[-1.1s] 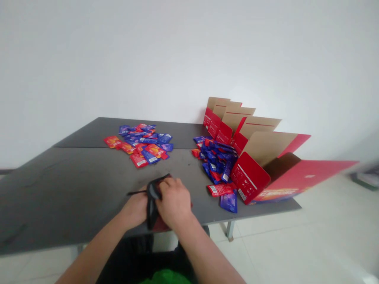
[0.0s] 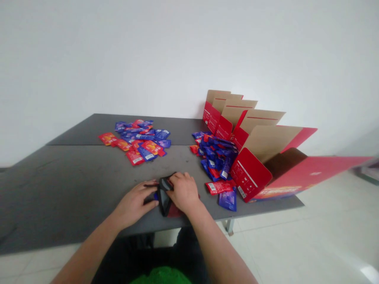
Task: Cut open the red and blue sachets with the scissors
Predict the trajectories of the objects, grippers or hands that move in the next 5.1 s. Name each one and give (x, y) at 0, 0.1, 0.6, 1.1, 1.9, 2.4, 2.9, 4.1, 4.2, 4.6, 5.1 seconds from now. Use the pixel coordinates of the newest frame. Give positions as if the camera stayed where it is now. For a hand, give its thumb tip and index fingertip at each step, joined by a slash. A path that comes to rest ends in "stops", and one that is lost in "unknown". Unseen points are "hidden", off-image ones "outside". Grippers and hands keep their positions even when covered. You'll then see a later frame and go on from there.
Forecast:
blue sachet: (156, 196) (165, 188) (161, 192) (169, 191) (148, 199) (162, 196) (164, 194) (164, 192) (164, 192) (162, 194) (150, 188)
maroon and gray cloth with black trim: (169, 196) (177, 187) (173, 189) (183, 193) (161, 198) (175, 190) (179, 185) (159, 203) (175, 190) (190, 218) (188, 217)
left hand: (156, 200)/(161, 190) (157, 200)/(161, 190) (157, 199)/(161, 189) (157, 198)/(161, 189) (156, 198)/(156, 203) (156, 198)/(156, 203) (157, 199)/(153, 205) (155, 197)/(154, 203) (156, 197)/(152, 203) (146, 196)/(141, 201) (123, 195)/(128, 188)
right hand: (168, 188)/(169, 185) (177, 180)/(178, 178) (176, 182)/(176, 178) (188, 182)/(185, 180) (164, 192)/(163, 187) (178, 182)/(176, 182) (182, 176)/(181, 177) (168, 186)/(166, 187) (182, 182)/(178, 183) (196, 209)/(193, 201) (197, 210)/(193, 201)

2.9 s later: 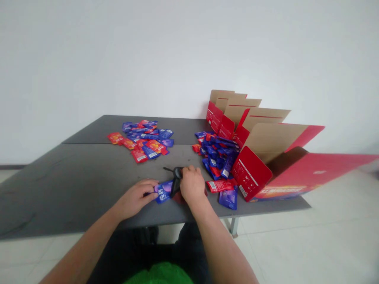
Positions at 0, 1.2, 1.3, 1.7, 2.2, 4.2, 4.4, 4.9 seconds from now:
blue sachet: (165, 191) (165, 189) (165, 189) (163, 191) (151, 185) (159, 169) (157, 179) (154, 184)
maroon and gray cloth with black trim: (179, 183) (160, 199) (176, 187) (189, 215) (188, 214) (188, 214) (182, 213) (172, 178)
left hand: (158, 195)/(154, 201) (156, 194)/(155, 199) (157, 194)/(153, 200) (148, 192)/(143, 197) (126, 191)/(131, 185) (153, 175)/(147, 180) (149, 186)/(143, 193) (145, 191)/(141, 202)
right hand: (183, 173)/(182, 175) (169, 183)/(166, 185) (182, 180)/(179, 180) (196, 207)/(192, 199) (196, 207)/(193, 199) (198, 210)/(192, 202) (188, 204)/(184, 195) (172, 173)/(171, 171)

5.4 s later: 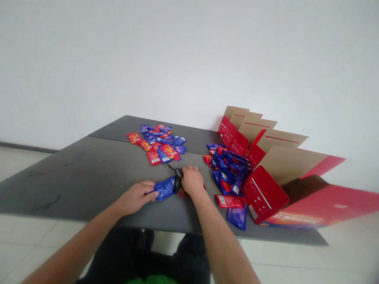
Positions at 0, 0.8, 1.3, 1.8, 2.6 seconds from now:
blue sachet: (165, 189) (158, 192) (164, 190) (165, 190) (156, 194)
maroon and gray cloth with black trim: (181, 182) (170, 191) (177, 184) (181, 182) (168, 191)
right hand: (182, 177)/(180, 176) (172, 184)/(170, 181) (177, 180)/(176, 179) (182, 176)/(179, 177) (172, 184)/(171, 182)

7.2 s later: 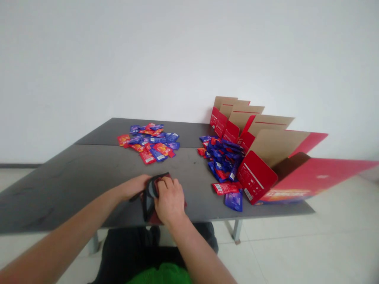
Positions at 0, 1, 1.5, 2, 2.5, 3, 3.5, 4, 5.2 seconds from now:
blue sachet: hidden (177, 180) (179, 183) (179, 185) (181, 187) (181, 187) (151, 195) (152, 194) (158, 194)
maroon and gray cloth with black trim: (153, 198) (155, 199) (157, 199) (153, 200) (155, 199) (155, 199) (161, 196) (161, 196) (187, 203)
left hand: (160, 191)/(159, 190) (156, 192)/(159, 190) (156, 193)/(160, 191) (157, 195)/(160, 192) (158, 194)/(161, 190) (157, 195)/(160, 193) (158, 194)/(160, 190) (158, 195)/(161, 190) (143, 199)/(152, 189)
right hand: (160, 194)/(158, 188) (160, 191)/(159, 188) (163, 191)/(161, 187) (162, 190)/(160, 187) (164, 186)/(163, 187) (163, 187)/(162, 188) (167, 186)/(166, 187) (167, 185)/(167, 186) (194, 194)/(192, 191)

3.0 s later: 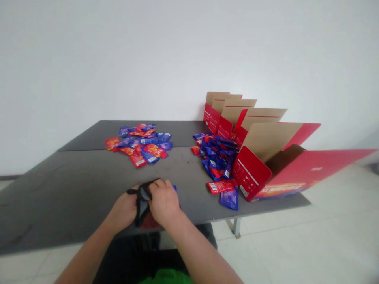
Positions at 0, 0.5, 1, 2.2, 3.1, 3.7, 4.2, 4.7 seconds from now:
blue sachet: (175, 189) (142, 200) (143, 198) (150, 198) (152, 197) (151, 188) (147, 206) (153, 213)
maroon and gray cloth with black trim: (146, 204) (153, 200) (153, 200) (181, 205) (181, 205) (180, 204) (169, 209) (166, 188)
left hand: (149, 199)/(152, 196) (149, 198)/(152, 193) (149, 199)/(153, 193) (133, 205)/(143, 193) (144, 217)/(148, 203) (142, 197)/(142, 201) (148, 210)/(147, 212) (159, 203)/(160, 205)
right hand: (154, 191)/(153, 192) (158, 189)/(158, 190) (159, 187)/(159, 188) (188, 195)/(186, 191) (188, 194)/(186, 193) (188, 196)/(186, 192) (176, 199)/(171, 193) (170, 180)/(169, 181)

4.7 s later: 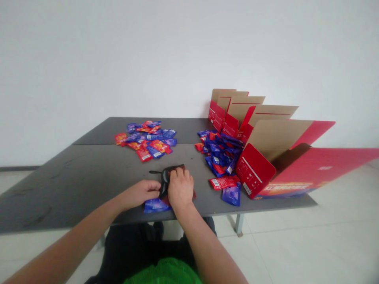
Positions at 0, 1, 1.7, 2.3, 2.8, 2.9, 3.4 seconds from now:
blue sachet: (156, 205) (156, 206) (153, 205) (158, 202) (150, 203) (153, 199) (163, 179)
maroon and gray cloth with black trim: (169, 182) (168, 183) (169, 207) (179, 196) (164, 204) (156, 207) (182, 174)
left hand: (162, 196)/(163, 198) (141, 217)/(155, 201) (155, 209)/(160, 197) (156, 208)/(159, 193) (154, 206)/(160, 194) (153, 203)/(160, 194) (157, 185)/(162, 174)
right hand: (172, 175)/(172, 175) (175, 173)/(174, 175) (174, 194)/(173, 192) (179, 189)/(176, 187) (171, 192)/(170, 191) (163, 193)/(162, 192) (182, 168)/(180, 168)

